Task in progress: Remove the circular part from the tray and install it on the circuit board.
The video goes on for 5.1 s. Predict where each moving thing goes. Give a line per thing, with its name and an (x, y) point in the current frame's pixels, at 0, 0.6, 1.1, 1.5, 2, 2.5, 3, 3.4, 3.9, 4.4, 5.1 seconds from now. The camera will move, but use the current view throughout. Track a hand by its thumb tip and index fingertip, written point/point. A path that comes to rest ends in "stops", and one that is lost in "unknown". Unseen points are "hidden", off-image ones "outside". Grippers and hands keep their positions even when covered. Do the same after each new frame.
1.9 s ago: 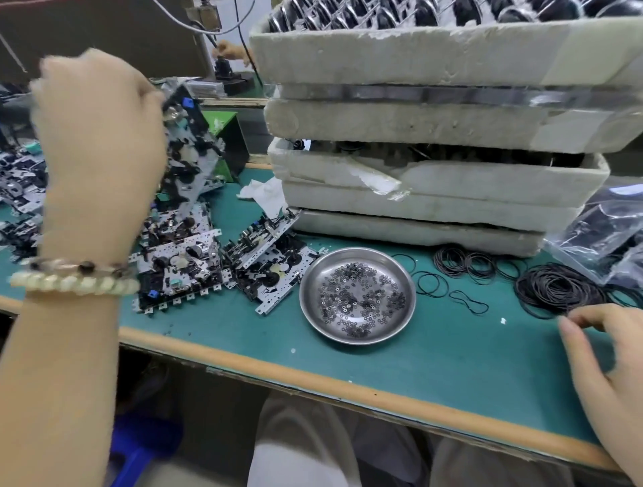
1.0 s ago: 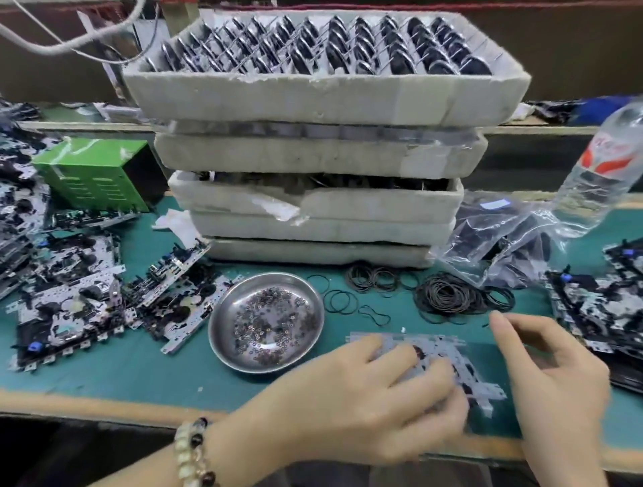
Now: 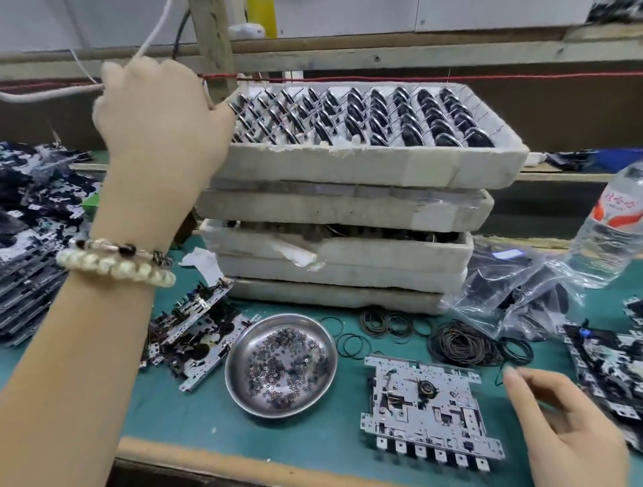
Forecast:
round metal flywheel: hidden (260, 114) (412, 346) (416, 368) (423, 377) (409, 381) (406, 387) (417, 395) (410, 414) stops
thin black rubber belt: (500, 375) (498, 377) (489, 378) (431, 374) (453, 373) (447, 371) (444, 379) (443, 403) hidden hidden hidden
left hand: (220, 96)/(183, 99) (243, 83)/(241, 96) (399, 330)/(395, 363) (415, 365)/(393, 382) (401, 365)/(405, 383) (379, 355)/(376, 364) (377, 363)/(371, 372) (426, 435)/(410, 393) (433, 422)/(400, 412) (434, 424)/(397, 421) (429, 419)/(408, 414)
right hand: (502, 369)/(510, 368) (498, 374)/(504, 382) (512, 373)/(485, 371) (452, 369)/(459, 391) (485, 372)/(483, 375) (422, 386)/(448, 380) (411, 389)/(443, 385) (425, 413)/(456, 409) (448, 412)/(456, 400) (450, 398)/(454, 367) (456, 359)/(411, 372)

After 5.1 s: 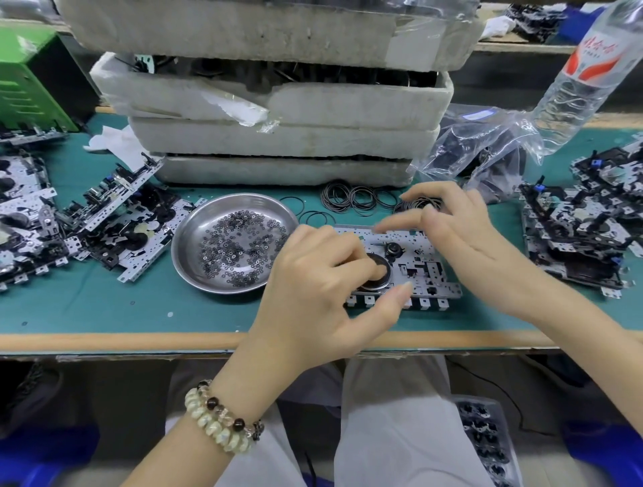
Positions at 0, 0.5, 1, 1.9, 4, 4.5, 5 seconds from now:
metal cassette mechanism board: (400, 268) (400, 268) (447, 232) (399, 264) stops
round metal flywheel: (375, 272) (379, 274) (448, 260) hidden hidden hidden hidden
left hand: (396, 268)/(372, 273) (369, 239)/(364, 273) (212, 207)/(267, 187) (180, 217)/(214, 197) unknown
right hand: (426, 208)/(376, 232) (450, 273)/(461, 311) (455, 204)/(500, 219) (258, 248)/(248, 253) (234, 213)/(245, 213) (236, 207)/(247, 208) (242, 208)/(244, 209)

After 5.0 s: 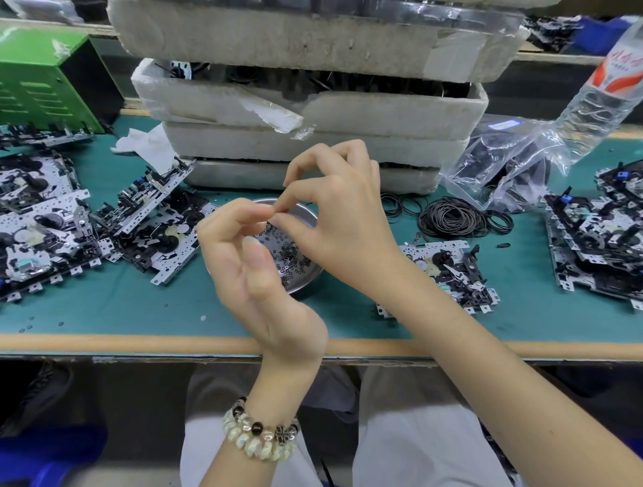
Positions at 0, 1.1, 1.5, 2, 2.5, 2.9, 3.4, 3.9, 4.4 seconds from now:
metal cassette mechanism board: (445, 275) (435, 278) (436, 279) (439, 279) (441, 279) (441, 278) (444, 280) (446, 286) (432, 283)
left hand: (248, 228)/(267, 206) (441, 317)/(419, 237) (440, 317)/(420, 231) (443, 318)/(414, 221) (442, 318)/(414, 221) (442, 317)/(414, 222) (442, 316)/(415, 222) (442, 318)/(413, 224) (441, 323)/(412, 225)
right hand: (274, 214)/(276, 215) (444, 280)/(455, 284) (450, 272)/(445, 270) (449, 276)/(453, 277) (453, 273)/(460, 277) (450, 279)/(458, 276) (449, 281)/(453, 272) (449, 283)/(452, 275) (459, 267)/(484, 261)

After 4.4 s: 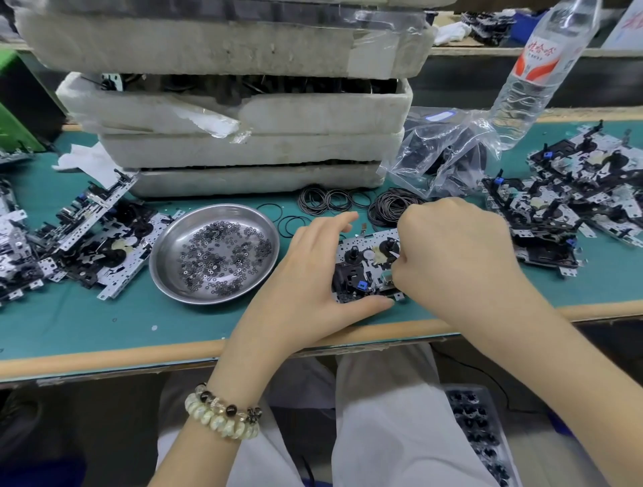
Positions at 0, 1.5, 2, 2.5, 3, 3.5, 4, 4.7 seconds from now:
metal cassette mechanism board: (370, 265) (383, 269) (462, 176) (521, 191) (508, 198) stops
thin black rubber belt: hidden hidden hidden hidden hidden (332, 219) (344, 227) (339, 221)
left hand: (392, 303)/(360, 215) (347, 234)/(346, 202) (343, 228)/(346, 193) (335, 230)/(350, 199) (325, 222)/(341, 186) (328, 218)/(332, 183) (333, 230)/(332, 191) (279, 216)/(288, 193)
right hand: (405, 250)/(420, 241) (376, 315)/(350, 222) (443, 218)/(493, 135) (493, 164)/(566, 159) (349, 256)/(352, 228) (350, 223)/(346, 223) (350, 226)/(347, 225) (357, 225)/(349, 225)

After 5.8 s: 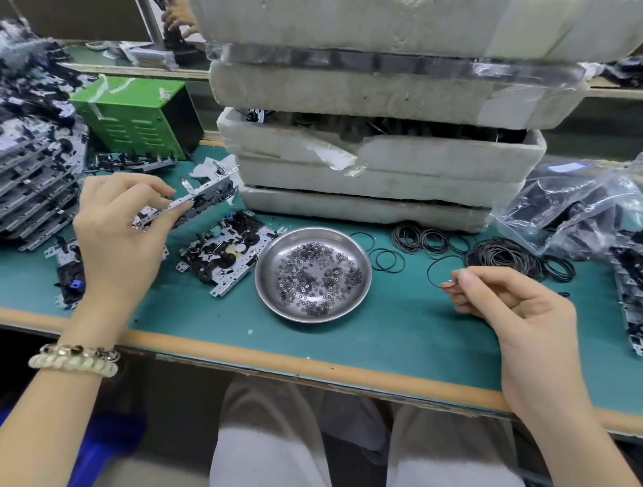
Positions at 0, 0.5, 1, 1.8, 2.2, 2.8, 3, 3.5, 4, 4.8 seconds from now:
metal cassette mechanism board: (193, 197) (158, 170) (371, 308) (448, 320) stops
round metal flywheel: hidden hidden hidden hidden hidden hidden (510, 261) (489, 295) (484, 310) (431, 296)
thin black rubber belt: (443, 271) (445, 270) (523, 279) (552, 290) (570, 287) (611, 281) (631, 279) (502, 292) (541, 308) (482, 289)
left hand: (182, 194)/(170, 211) (110, 169)/(109, 179) (350, 274)/(314, 280) (564, 113)/(539, 123) unknown
right hand: (467, 279)/(456, 277) (467, 278)/(454, 273) (559, 278)/(545, 272) (568, 294)/(571, 279) unknown

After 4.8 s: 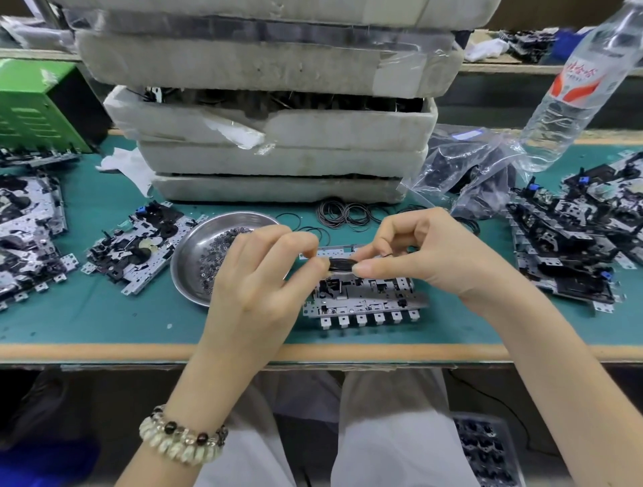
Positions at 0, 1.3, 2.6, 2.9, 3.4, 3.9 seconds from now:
metal cassette mechanism board: (360, 291) (360, 291) (366, 281) (366, 275) (324, 240) (378, 277)
round metal flywheel: (342, 266) (344, 290) (342, 291) (341, 287) hidden hidden
left hand: (302, 247)/(302, 257) (346, 276)/(327, 283) (322, 274)/(345, 276) (261, 259)/(309, 243) (126, 234)/(175, 203) (136, 229)/(160, 202)
right hand: (358, 276)/(388, 264) (393, 285)/(392, 270) (425, 270)/(427, 308) (421, 265)/(426, 294) (350, 279)/(364, 292) (260, 259)/(266, 265)

